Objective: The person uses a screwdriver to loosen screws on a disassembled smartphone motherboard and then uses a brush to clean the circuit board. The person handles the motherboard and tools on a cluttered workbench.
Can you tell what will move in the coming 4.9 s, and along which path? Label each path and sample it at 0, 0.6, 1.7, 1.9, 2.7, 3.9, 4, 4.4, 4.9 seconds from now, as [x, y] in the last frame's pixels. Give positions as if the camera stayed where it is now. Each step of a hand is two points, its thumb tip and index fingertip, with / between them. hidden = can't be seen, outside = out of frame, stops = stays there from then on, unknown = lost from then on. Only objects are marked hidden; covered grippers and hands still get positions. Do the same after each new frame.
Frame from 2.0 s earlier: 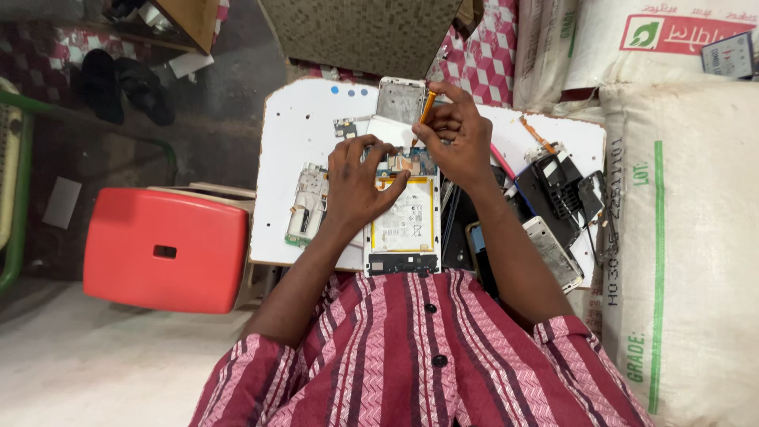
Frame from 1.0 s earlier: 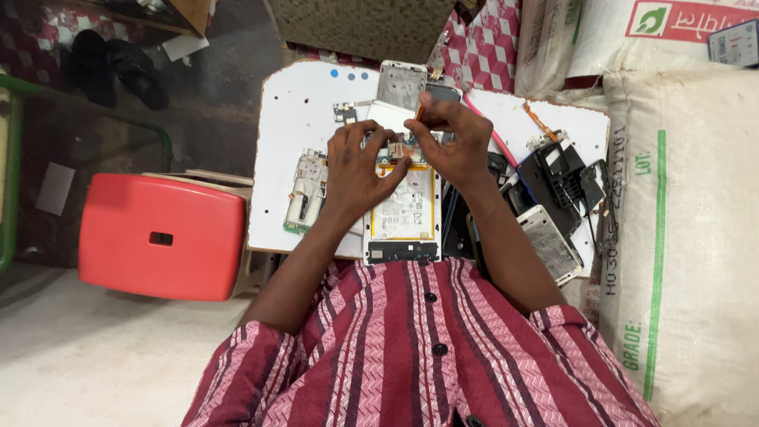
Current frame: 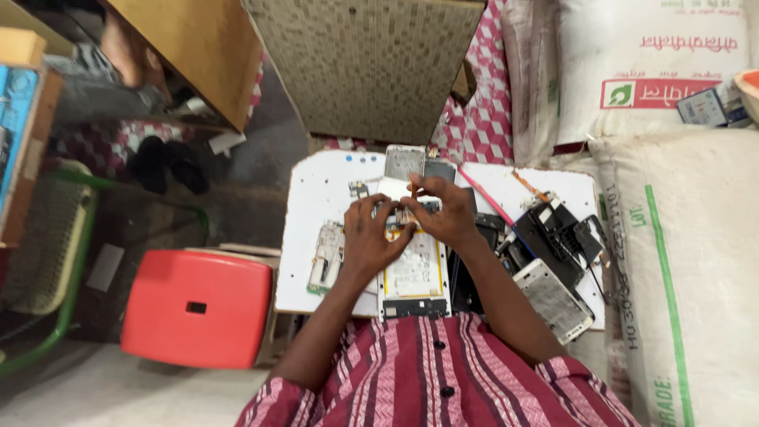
left hand: [410, 227]/[396, 206] [414, 220]/[403, 197] [412, 209]/[404, 188] [409, 209]/[406, 189] [407, 202]/[411, 182] [410, 198]/[414, 183] [414, 200]/[412, 187] [412, 197]/[416, 179] [415, 201]/[409, 186]
right hand: [405, 203]/[413, 175] [412, 198]/[418, 177] [412, 196]/[415, 173] [408, 199]/[410, 180] [411, 186]/[417, 171] stops

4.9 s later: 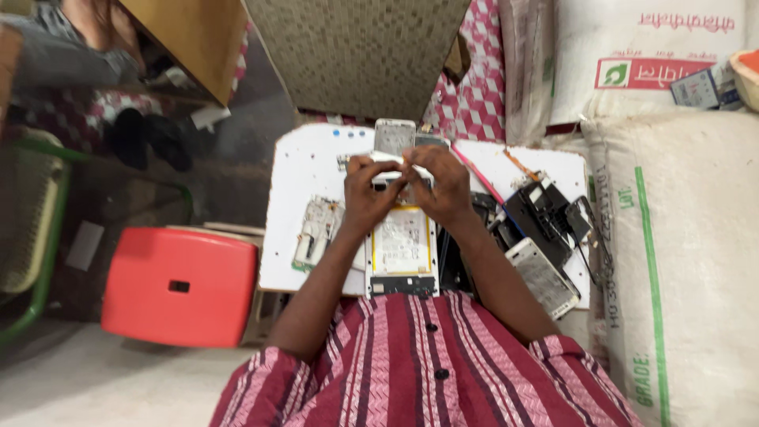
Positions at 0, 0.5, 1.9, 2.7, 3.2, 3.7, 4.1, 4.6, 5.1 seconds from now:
orange screwdriver: [406, 165] [406, 168] [415, 162] [420, 157] [418, 158] [420, 155] [415, 162] [431, 150] [457, 148]
left hand: [405, 179]/[398, 164] [401, 184]/[401, 169] [390, 175]/[397, 166] [388, 172]/[395, 163] [387, 172]/[394, 163] [388, 170]/[394, 160] [390, 168]/[397, 160] [384, 168]/[395, 159] [382, 189]/[390, 178]
right hand: [405, 166]/[410, 158] [405, 170]/[411, 164] [403, 183]/[422, 144] [410, 175]/[429, 136] [407, 176]/[425, 139] [410, 173]/[426, 136] [410, 176]/[421, 144] [420, 163]/[442, 131] [447, 157]/[476, 124]

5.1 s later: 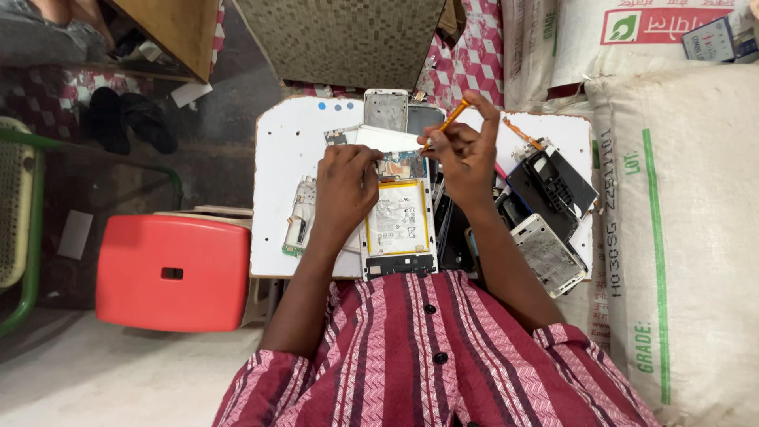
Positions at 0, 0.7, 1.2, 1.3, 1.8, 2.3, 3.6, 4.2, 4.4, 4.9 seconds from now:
orange screwdriver: [448, 121] [443, 160] [442, 164] [442, 166] [436, 168] [431, 172] [429, 140] [409, 122] [399, 129] [387, 125]
left hand: [370, 169]/[378, 157] [365, 187]/[356, 159] [346, 187]/[362, 165] [339, 173]/[363, 164] [347, 159]/[356, 163] [347, 160]/[354, 163] [381, 177]/[378, 147] [379, 171]/[371, 150] stops
right hand: [437, 132]/[468, 93] [433, 175]/[457, 138] [433, 179]/[455, 142] [433, 180]/[454, 143] [427, 182]/[447, 147] [422, 185]/[440, 150] [417, 152]/[445, 123] [397, 129]/[422, 105] [388, 135]/[410, 109] [380, 134]/[389, 114]

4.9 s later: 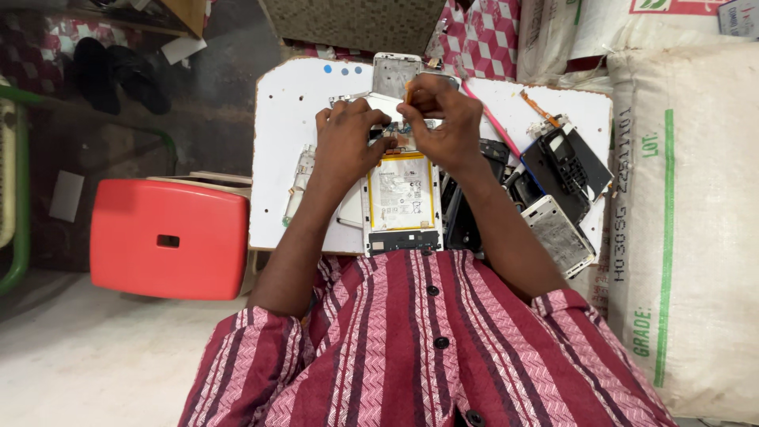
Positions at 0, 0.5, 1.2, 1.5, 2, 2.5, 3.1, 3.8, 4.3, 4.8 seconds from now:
left hand: [394, 144]/[384, 127] [395, 147]/[386, 129] [397, 147]/[387, 129] [397, 144]/[386, 127] [400, 113]/[420, 71] [406, 104]/[408, 90] [423, 105]/[412, 90] [414, 110]/[417, 95] [417, 108]/[414, 94] [421, 109]/[427, 89]
right hand: [400, 106]/[411, 84] [402, 107]/[410, 85] [403, 110]/[411, 88] [405, 111]/[413, 87] [403, 118]/[409, 94] [409, 117]/[413, 90] [408, 117]/[416, 91] [405, 120]/[421, 92] [396, 132]/[418, 99] [429, 129]/[429, 92]

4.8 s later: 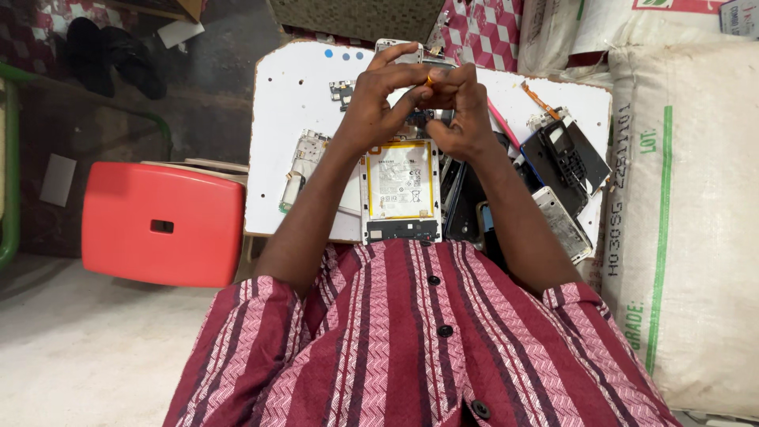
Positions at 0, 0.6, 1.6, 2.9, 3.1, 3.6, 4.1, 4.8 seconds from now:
orange screwdriver: [428, 83] [415, 91] [417, 85] [457, 82] [458, 90] [463, 137] [478, 139] [455, 141]
left hand: [427, 94]/[434, 73] [424, 104]/[430, 82] [418, 97]/[427, 77] [416, 136]/[397, 105] [415, 136]/[399, 108] [399, 141]/[397, 104] [396, 140]/[398, 109] [397, 141]/[398, 110]
right hand: [433, 115]/[436, 75] [423, 120]/[424, 81] [423, 122]/[423, 78] [455, 77]/[478, 44] [453, 87]/[482, 53] [445, 131]/[464, 129] [463, 141]/[468, 127] [457, 147]/[463, 140]

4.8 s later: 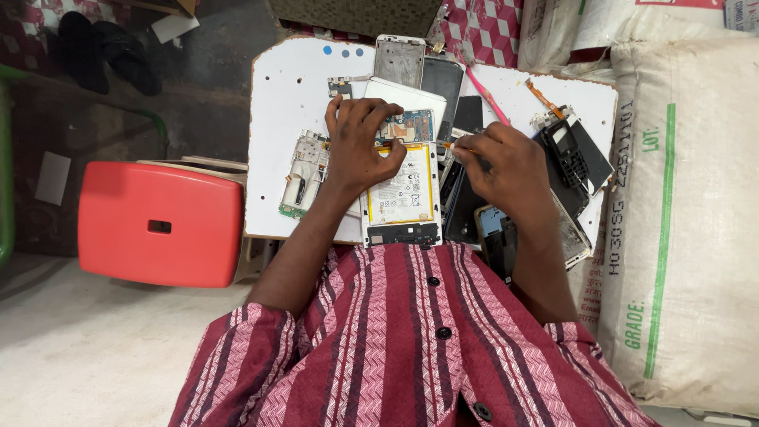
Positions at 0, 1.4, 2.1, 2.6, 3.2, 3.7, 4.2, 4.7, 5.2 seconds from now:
orange screwdriver: [453, 146] [457, 150] [445, 103] [443, 107] [425, 82] [410, 98] [405, 95] stops
left hand: [395, 145]/[396, 113] [398, 141]/[395, 110] [386, 130]/[394, 113] stops
right hand: [456, 152]/[462, 145] [439, 147]/[446, 138] [422, 117]/[445, 80] [424, 127]/[452, 76] [407, 98]/[438, 47] [394, 114]/[413, 70] [397, 104]/[400, 68] [394, 110]/[404, 59] [406, 109]/[405, 62]

